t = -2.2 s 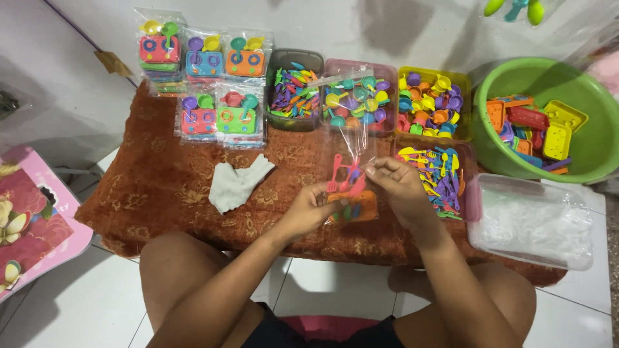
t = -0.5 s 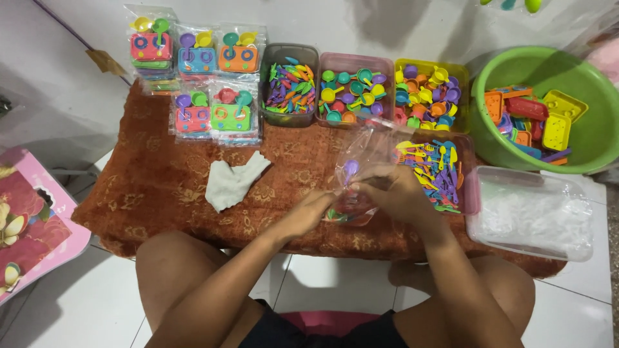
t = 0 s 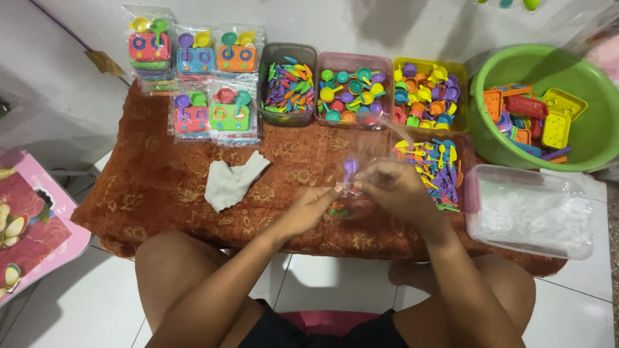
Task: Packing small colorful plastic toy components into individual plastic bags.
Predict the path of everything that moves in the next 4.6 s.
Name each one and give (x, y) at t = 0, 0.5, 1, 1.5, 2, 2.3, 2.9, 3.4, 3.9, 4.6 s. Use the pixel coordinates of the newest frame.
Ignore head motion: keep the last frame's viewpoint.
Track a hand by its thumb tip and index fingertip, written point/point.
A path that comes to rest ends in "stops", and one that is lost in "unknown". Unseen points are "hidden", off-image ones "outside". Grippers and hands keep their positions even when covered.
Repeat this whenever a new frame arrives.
clear plastic bag with orange toy stove and utensils: (360, 176) (359, 184) (355, 165) (360, 164) (331, 178) (322, 167) (310, 170) (313, 205) (331, 211) (351, 207)
yellow toy pot: hidden hidden hidden (343, 202) (343, 202) (335, 198) (354, 172) (368, 168) (363, 175) (382, 160)
left hand: (340, 192)/(336, 216) (338, 193)/(350, 199) (331, 176)/(344, 174) (343, 215)/(344, 175) (315, 172)/(314, 165) (309, 176)/(305, 159) (299, 171)/(304, 173) (310, 201)/(319, 206) (351, 200)/(387, 198) (348, 206)/(354, 202)
right hand: (351, 191)/(354, 182) (351, 193)/(351, 187) (352, 186)/(357, 181) (366, 172)/(368, 167) (361, 185)/(354, 173) (340, 205)/(341, 197) (361, 174)/(355, 171) (356, 179)/(359, 163) (360, 178)/(361, 180) (371, 175)/(376, 161)

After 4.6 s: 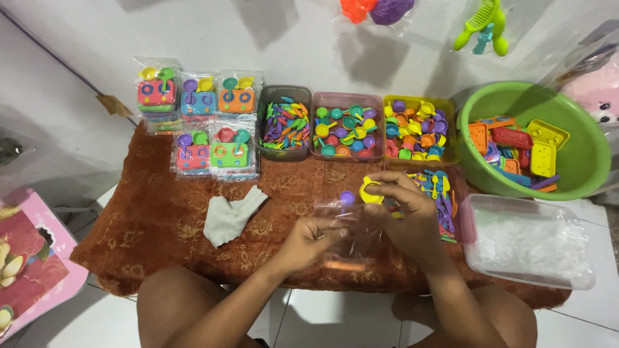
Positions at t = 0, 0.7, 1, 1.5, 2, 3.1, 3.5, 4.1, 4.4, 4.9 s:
yellow toy pot: (371, 191) (358, 202) (353, 211) (353, 209) (349, 212) (357, 206) (361, 210) (361, 209) (363, 205) (367, 199)
left hand: (343, 235)/(349, 232) (346, 229)/(351, 227) (344, 230)/(349, 226) (343, 230)/(345, 229) (340, 228)/(348, 221) (342, 226)/(349, 221) (337, 231)/(348, 223) (340, 212)/(347, 222) (337, 211)/(337, 236) (343, 224)/(347, 215)
right hand: (363, 206)/(366, 193) (355, 211)/(359, 204) (348, 219)/(350, 204) (357, 216)/(355, 202) (357, 224)/(353, 206) (365, 214)/(362, 190) (364, 218)/(356, 201) (368, 201)/(360, 194) (371, 202)/(368, 192) (375, 198)/(373, 186)

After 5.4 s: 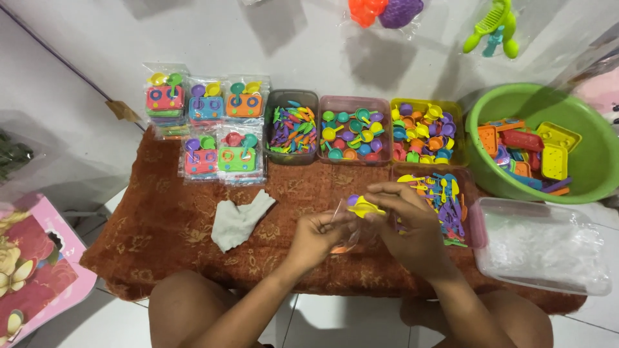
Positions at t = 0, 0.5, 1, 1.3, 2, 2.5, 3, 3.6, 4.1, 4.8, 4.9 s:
clear plastic bag with orange toy stove and utensils: (353, 230) (351, 224) (351, 222) (347, 222) (349, 218) (365, 190) (358, 182) (336, 181) (337, 227) (374, 343) (373, 343)
yellow toy pot: (366, 207) (358, 210) (352, 212) (352, 214) (351, 231) (366, 218) (360, 220) (334, 213) (347, 261) outside outside
purple toy pan: (352, 201) (352, 201) (352, 201) (352, 201) (352, 201) (352, 201) (352, 201) (348, 199) (361, 208) (401, 345) outside
left hand: (351, 227)/(351, 215) (350, 231)/(351, 206) (340, 217)/(347, 205) (334, 213)/(344, 209) (348, 231)/(342, 189) (350, 239)/(349, 221) (352, 234)/(348, 206) (313, 201)/(320, 193) (317, 248)/(330, 239) outside outside
right hand: (365, 212)/(364, 194) (372, 203)/(367, 196) (361, 209)/(358, 200) (359, 213)/(358, 206) (357, 225)/(359, 224) (377, 214)/(378, 187) (363, 214)/(365, 202) (348, 209)/(353, 214) (367, 209)/(365, 202) (400, 337)/(402, 307) (395, 345)/(401, 313)

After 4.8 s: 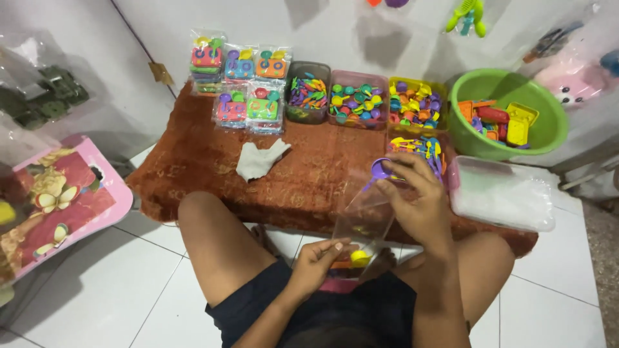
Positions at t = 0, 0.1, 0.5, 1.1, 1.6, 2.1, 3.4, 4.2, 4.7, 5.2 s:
clear plastic bag with orange toy stove and utensils: (362, 227) (360, 230) (354, 236) (350, 232) (355, 226) (366, 216) (350, 212) (364, 223) (368, 215) (345, 212)
yellow toy pot: (360, 257) (360, 259) (351, 258) (349, 251) (353, 253) (362, 249) (350, 242) (358, 249) (357, 248) (350, 242)
purple toy pan: (379, 171) (377, 175) (367, 186) (348, 213) (348, 223) (359, 215) (331, 226) (346, 235) (342, 243) (333, 241)
left hand: (339, 248)/(350, 243) (338, 250)/(349, 245) (335, 248)/(345, 239) (335, 244)/(344, 237) (338, 247)/(345, 239) (348, 266)/(354, 244) (337, 254)/(341, 236) (342, 260)/(347, 242) (345, 262)/(347, 239) (339, 249)/(338, 237)
right hand: (380, 185)/(382, 165) (376, 190)/(381, 168) (362, 198)/(368, 180) (355, 209)/(357, 204) (353, 221)/(354, 210) (362, 203)/(363, 201) (348, 225)/(347, 236) (347, 225)/(351, 226) (353, 222)/(356, 215) (357, 229)/(358, 231)

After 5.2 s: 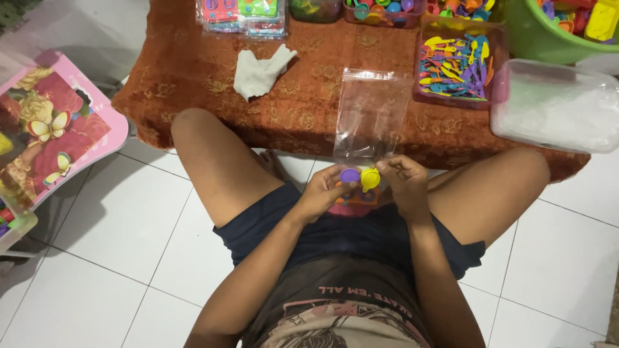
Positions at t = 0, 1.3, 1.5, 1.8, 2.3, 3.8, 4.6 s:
clear plastic bag with orange toy stove and utensils: (367, 143) (361, 144) (359, 142) (362, 142) (360, 169) (376, 87) outside
yellow toy pot: (370, 178) (364, 177) (365, 176) (361, 173) (368, 178) (384, 80) outside
purple toy pan: (350, 177) (348, 180) (348, 177) (344, 173) (345, 177) (355, 77) outside
left hand: (357, 186)/(356, 172) (348, 168)/(356, 167) (349, 168)/(356, 166) (342, 167)/(342, 161) (330, 164)/(322, 155) (367, 104)/(363, 76) outside
right hand: (379, 164)/(380, 166) (379, 167)/(381, 161) (379, 168)/(381, 163) (379, 167)/(384, 164) (391, 172)/(393, 168) (425, 43)/(436, 24) (372, 116)/(377, 105)

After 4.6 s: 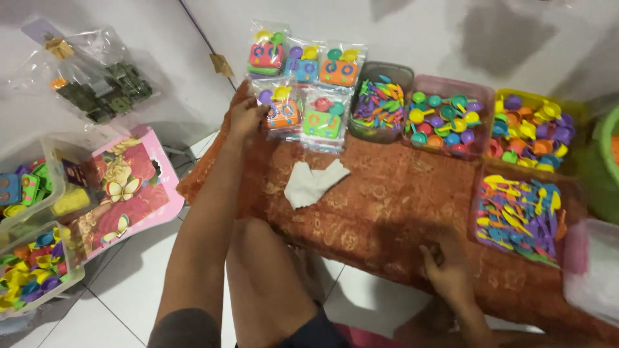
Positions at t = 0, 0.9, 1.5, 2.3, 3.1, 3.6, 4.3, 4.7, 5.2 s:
yellow toy pot: (281, 94) (295, 100) (296, 93) stops
purple toy pan: (266, 97) (280, 100) (281, 94) stops
small white and lilac cloth: (312, 183) (312, 183) (333, 172) (358, 169) (400, 202) (368, 270) (363, 244) (390, 255) (406, 267)
yellow rectangular toy stove: hidden hidden hidden outside (592, 194) (392, 252) (376, 266) (394, 285) (398, 298)
left hand: (265, 107)/(264, 102) (287, 106)/(285, 94) (354, 185)/(334, 168) (333, 148)/(355, 144) (392, 191)/(410, 186) (368, 262)/(390, 255) (369, 259)/(364, 244) (395, 285)/(388, 272) (396, 294)/(390, 267)
right hand: (425, 252)/(430, 239) (419, 244)/(425, 244) (425, 244)/(428, 242) outside (569, 214)/(614, 198) (386, 275)/(407, 255) (423, 284)/(410, 265) (404, 285)/(407, 268) (398, 289)/(407, 283)

